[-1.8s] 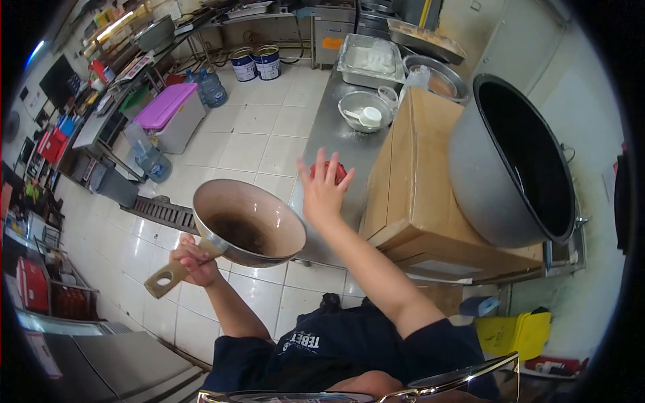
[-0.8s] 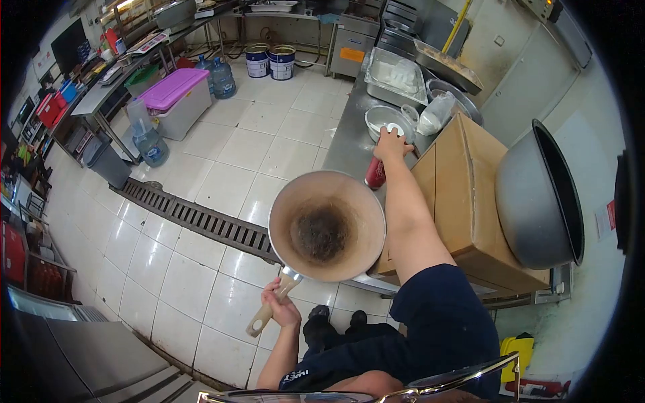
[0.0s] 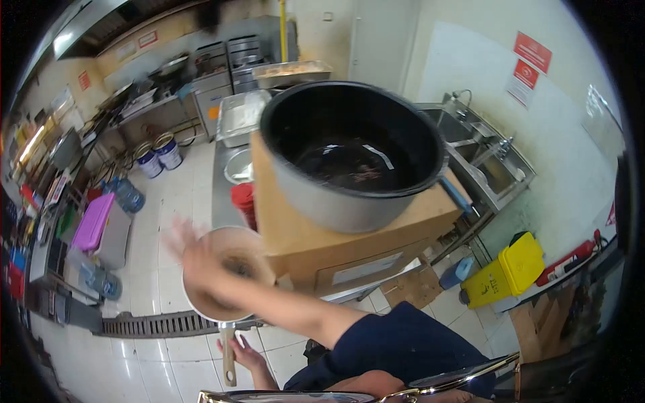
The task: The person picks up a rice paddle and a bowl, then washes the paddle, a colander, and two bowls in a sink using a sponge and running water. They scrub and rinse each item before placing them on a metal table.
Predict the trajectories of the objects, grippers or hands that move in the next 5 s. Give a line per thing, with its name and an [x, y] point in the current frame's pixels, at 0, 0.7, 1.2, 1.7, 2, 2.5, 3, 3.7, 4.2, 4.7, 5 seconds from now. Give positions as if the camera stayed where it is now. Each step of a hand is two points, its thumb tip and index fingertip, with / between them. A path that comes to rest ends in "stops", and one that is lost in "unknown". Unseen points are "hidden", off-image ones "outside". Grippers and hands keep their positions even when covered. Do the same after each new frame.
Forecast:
beige wok pan with wooden handle: [230, 272] [235, 292] stops
blue spatula: [456, 194] [469, 136] [230, 356] [243, 282] [276, 318] [276, 318] hidden hidden hidden hidden hidden
pink plastic scoop: hidden [433, 138] [433, 138] [454, 86] [404, 133] [582, 168] [535, 187] [523, 288] hidden hidden hidden
grey rice cooker pot: [351, 153] [351, 153] [351, 153] [351, 153] [341, 162] [545, 168] [522, 157] [508, 303] outside hidden hidden
left hand: [228, 340]/[218, 337] [357, 336]/[337, 337] [252, 352]/[250, 344] [238, 297]/[233, 288] [248, 221]/[242, 199] [389, 265]/[387, 252] [497, 217]/[501, 215] [506, 253]/[507, 253] [522, 372]/[523, 374] outside outside
right hand: [189, 256]/[164, 232] [486, 167]/[480, 150] [457, 213]/[461, 188] [451, 128]/[448, 115] [435, 180]/[425, 159] [566, 183]/[565, 182] [530, 175]/[527, 172] [521, 305]/[523, 308] unknown

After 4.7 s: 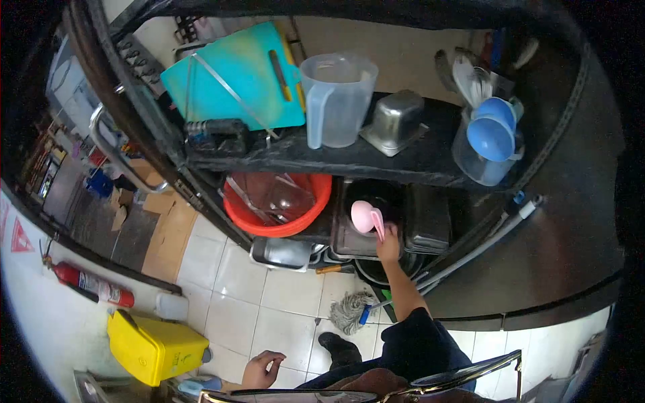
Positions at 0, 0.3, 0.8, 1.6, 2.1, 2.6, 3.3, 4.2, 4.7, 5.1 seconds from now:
pink plastic scoop: [367, 218] [505, 219] [512, 112] hidden hidden hidden hidden hidden hidden hidden
left hand: [280, 358]/[282, 356] [289, 348]/[286, 346] [262, 361]/[265, 357] outside unknown
right hand: [378, 233]/[384, 225] [494, 230]/[510, 212] [513, 130]/[515, 133] [137, 383]/[131, 381] unknown

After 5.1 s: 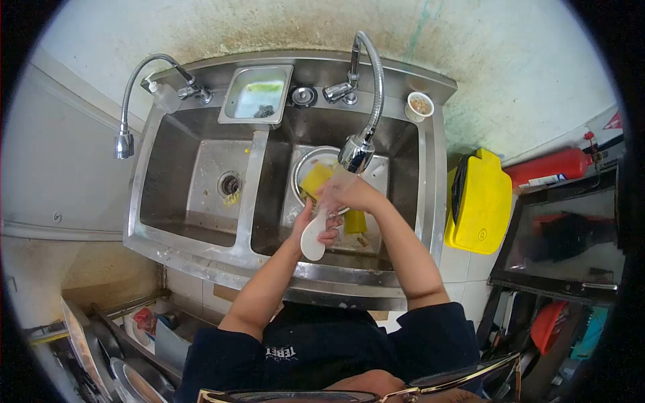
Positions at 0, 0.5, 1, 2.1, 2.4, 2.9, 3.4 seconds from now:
white rice paddle: [316, 232] [319, 221] [318, 207] [309, 204] [317, 209] [282, 212] [319, 213]
left hand: [307, 194]/[334, 210] [336, 227]/[325, 219] [315, 225]/[309, 213] [319, 195]/[321, 185] [304, 190]/[321, 194] [252, 199]/[281, 199] [322, 208]/[322, 197]
right hand: [326, 186]/[326, 179] [319, 201]/[322, 198] [323, 183]/[326, 177] [325, 205]/[325, 198] [337, 207]/[332, 207] [308, 206]/[308, 211] [340, 200]/[338, 197]

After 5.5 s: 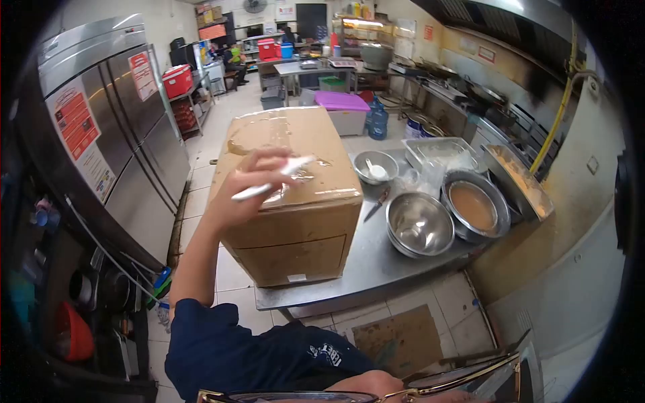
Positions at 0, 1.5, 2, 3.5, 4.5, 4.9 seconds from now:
left hand: [279, 188]/[295, 181] outside outside outside outside outside

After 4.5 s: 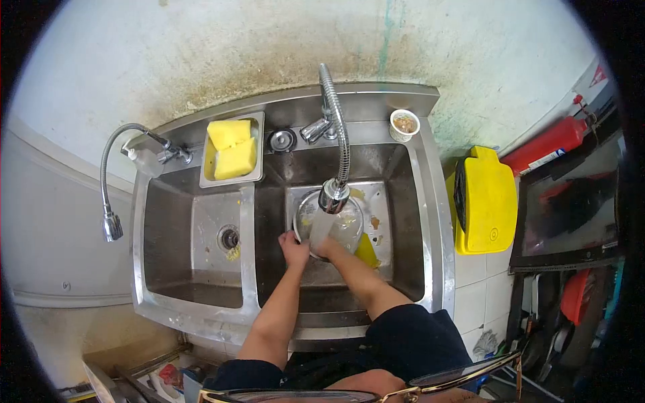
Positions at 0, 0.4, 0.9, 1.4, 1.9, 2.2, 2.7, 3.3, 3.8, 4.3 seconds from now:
yellow sponge: [235, 159] [235, 159] [235, 159] [235, 159] [235, 159] [235, 159] [235, 159] [223, 161] [222, 128] [318, 220]
stainless steel bowl: [329, 222] [331, 229] [319, 234] [318, 235] [309, 233] [341, 237] [340, 247] [285, 250] [305, 259] [317, 239]
left hand: [301, 240]/[295, 234] [311, 232]/[307, 230] [294, 247]/[281, 228] [298, 251]/[279, 229] [299, 242]/[280, 222] [321, 237]/[332, 218] [322, 225]/[329, 208] [274, 253]/[263, 221] [284, 273]/[271, 246] [309, 268]/[292, 234]
right hand: [304, 241]/[305, 232] [326, 235]/[326, 231] [341, 213]/[343, 204] [343, 213]/[350, 198] [320, 223]/[322, 220] [360, 239]/[352, 236] [314, 188]/[315, 176] [218, 170]/[217, 156] [221, 143]/[224, 133] [306, 218]/[302, 224]

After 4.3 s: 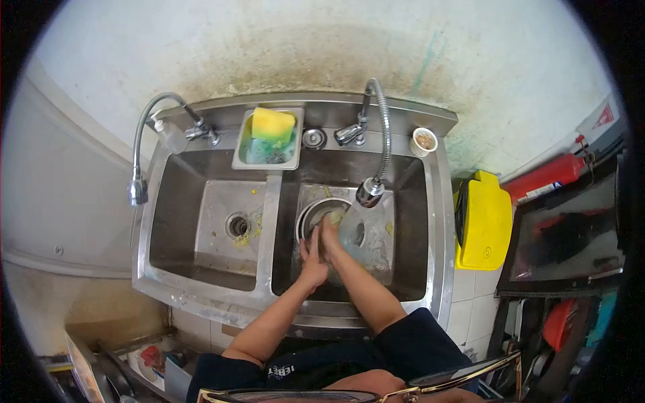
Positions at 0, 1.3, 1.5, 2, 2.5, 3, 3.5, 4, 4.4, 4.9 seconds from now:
yellow sponge: [335, 217] [325, 230] [360, 224] [373, 230] [389, 237] [403, 232] [367, 254] [378, 250] [340, 227] [352, 239]
stainless steel bowl: [339, 232] [313, 262] [321, 258] [340, 255] [370, 270] [370, 257] [379, 254] [345, 248] [357, 263] [372, 235]
left hand: [325, 259]/[315, 225] [296, 280]/[279, 245] [301, 270]/[285, 233] [326, 264]/[305, 233] [360, 241]/[354, 245] [355, 232]/[354, 242] [345, 239]/[353, 249] [312, 247]/[325, 243] [335, 235]/[340, 236] [343, 215]/[354, 224]
right hand: [328, 212]/[321, 218] [324, 232]/[329, 219] [356, 234]/[363, 218] [316, 263]/[308, 259] [378, 249]/[382, 242] [381, 230]/[381, 225] [371, 258]/[372, 251] [374, 258]/[377, 249] [344, 230]/[348, 223] [361, 244]/[365, 233]

